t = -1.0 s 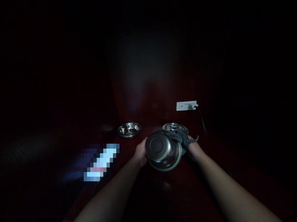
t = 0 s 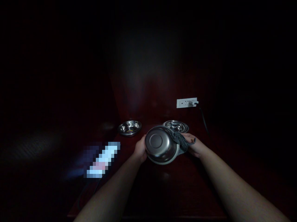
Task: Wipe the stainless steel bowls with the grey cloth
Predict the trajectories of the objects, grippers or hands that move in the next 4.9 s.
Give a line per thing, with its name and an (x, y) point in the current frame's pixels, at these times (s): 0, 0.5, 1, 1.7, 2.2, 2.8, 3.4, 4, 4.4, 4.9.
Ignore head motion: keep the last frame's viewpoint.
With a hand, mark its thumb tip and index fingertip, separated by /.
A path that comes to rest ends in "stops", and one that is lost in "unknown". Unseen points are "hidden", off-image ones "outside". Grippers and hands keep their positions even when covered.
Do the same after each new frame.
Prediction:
large stainless steel bowl: (162, 145) (163, 146) (159, 141) (159, 141) (163, 145) (159, 140) (160, 140) (164, 148) (167, 142) (166, 148)
grey cloth: (181, 139) (182, 134) (180, 145) (176, 143) (183, 148) (178, 144) (178, 143) (181, 144) (183, 141) (182, 146)
right hand: (177, 136)/(172, 137) (181, 131)/(180, 133) (177, 133)/(174, 138) (174, 134)/(176, 139) (177, 132)/(179, 138) (178, 138)/(174, 131) (175, 134)/(174, 137) (174, 134)/(173, 137) (179, 129)/(178, 133) (176, 131)/(173, 136)

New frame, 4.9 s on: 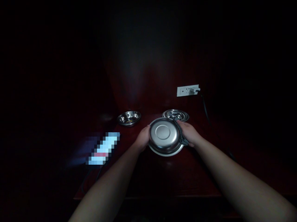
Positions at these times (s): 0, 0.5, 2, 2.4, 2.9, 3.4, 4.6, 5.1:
large stainless steel bowl: (165, 136) (168, 137) (169, 139) (169, 128) (167, 129) (167, 134) (169, 128) (168, 130)
grey cloth: (182, 134) (183, 134) (184, 134) (185, 127) (183, 128) (184, 131) (186, 127) (185, 128)
left hand: (150, 125)/(156, 128) (152, 125)/(156, 128) (154, 126)/(157, 128) (154, 126)/(158, 126) (154, 125)/(156, 124) (153, 124)/(157, 126) (157, 128)/(158, 125) (155, 126)/(157, 124)
right hand: (176, 120)/(173, 125) (176, 119)/(174, 123) (176, 121)/(173, 124) (183, 117)/(180, 119) (181, 119)/(177, 121) (178, 120)/(175, 123) (183, 116)/(180, 118) (181, 118)/(177, 121)

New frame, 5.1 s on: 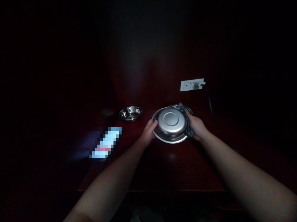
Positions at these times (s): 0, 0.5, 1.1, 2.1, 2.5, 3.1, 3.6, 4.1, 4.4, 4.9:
large stainless steel bowl: (170, 125) (170, 129) (172, 122) (171, 124) (171, 127) (172, 124) (169, 123) (168, 124) (168, 126) (168, 131)
grey cloth: (188, 123) (188, 128) (190, 121) (189, 123) (189, 127) (189, 123) (186, 122) (185, 123) (186, 125) (186, 129)
right hand: (185, 112)/(180, 116) (182, 114)/(178, 117) (188, 109)/(184, 113) (185, 111)/(181, 115) (182, 113)/(179, 117) (185, 111)/(182, 114) (185, 111)/(181, 115) (183, 111)/(179, 116) (183, 113)/(179, 117) (179, 114)/(175, 118)

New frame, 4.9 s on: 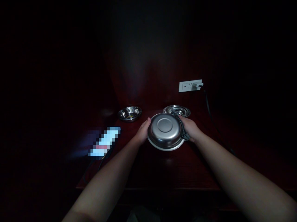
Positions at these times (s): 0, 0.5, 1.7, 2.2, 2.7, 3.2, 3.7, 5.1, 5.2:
large stainless steel bowl: (166, 131) (166, 131) (168, 135) (170, 123) (167, 129) (170, 142) (170, 143) (167, 131) (168, 133)
grey cloth: (183, 129) (183, 128) (186, 132) (187, 122) (183, 129) (187, 133) stops
right hand: (177, 115)/(173, 119) (177, 115)/(173, 119) (177, 118)/(174, 121) (185, 113)/(181, 115) (179, 116)/(176, 120) (174, 122)/(171, 126) (173, 122)/(170, 125) (178, 115)/(175, 120) unknown

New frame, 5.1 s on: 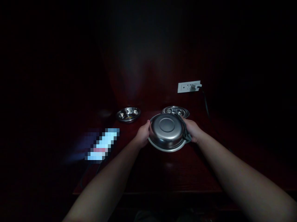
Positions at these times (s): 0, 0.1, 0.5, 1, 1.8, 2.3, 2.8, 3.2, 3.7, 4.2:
large stainless steel bowl: (167, 132) (168, 134) (173, 155) (169, 125) (168, 129) (170, 148) (169, 124) (170, 121) (167, 126) (166, 136)
grey cloth: (186, 131) (187, 133) (190, 140) (187, 124) (185, 129) (187, 138) (187, 124) (186, 123) (184, 129) (183, 135)
left hand: (150, 120)/(156, 123) (151, 121)/(157, 125) (161, 129)/(165, 136) (150, 120)/(161, 122) (152, 122)/(160, 124) (158, 127)/(164, 131) (149, 119)/(157, 121) (157, 124)/(160, 122) (153, 122)/(158, 122) (153, 123)/(158, 126)

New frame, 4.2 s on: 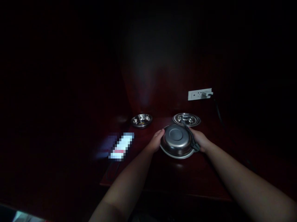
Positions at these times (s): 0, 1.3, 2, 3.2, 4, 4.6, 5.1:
large stainless steel bowl: (177, 141) (178, 139) (178, 140) (181, 132) (181, 131) (180, 142) (181, 144)
grey cloth: (194, 142) (194, 140) (194, 139) (199, 135) (198, 138) stops
left hand: (164, 129)/(168, 132) (165, 128)/(168, 131) (164, 129)/(166, 134) (166, 131)/(169, 128) (169, 135)/(170, 128) (166, 132)/(171, 133) (167, 131)/(172, 132)
right hand: (186, 127)/(183, 131) (190, 126)/(186, 129) (187, 129)/(185, 130) (194, 126)/(193, 127) (192, 124)/(191, 126) (186, 127)/(184, 130) (185, 128)/(183, 130)

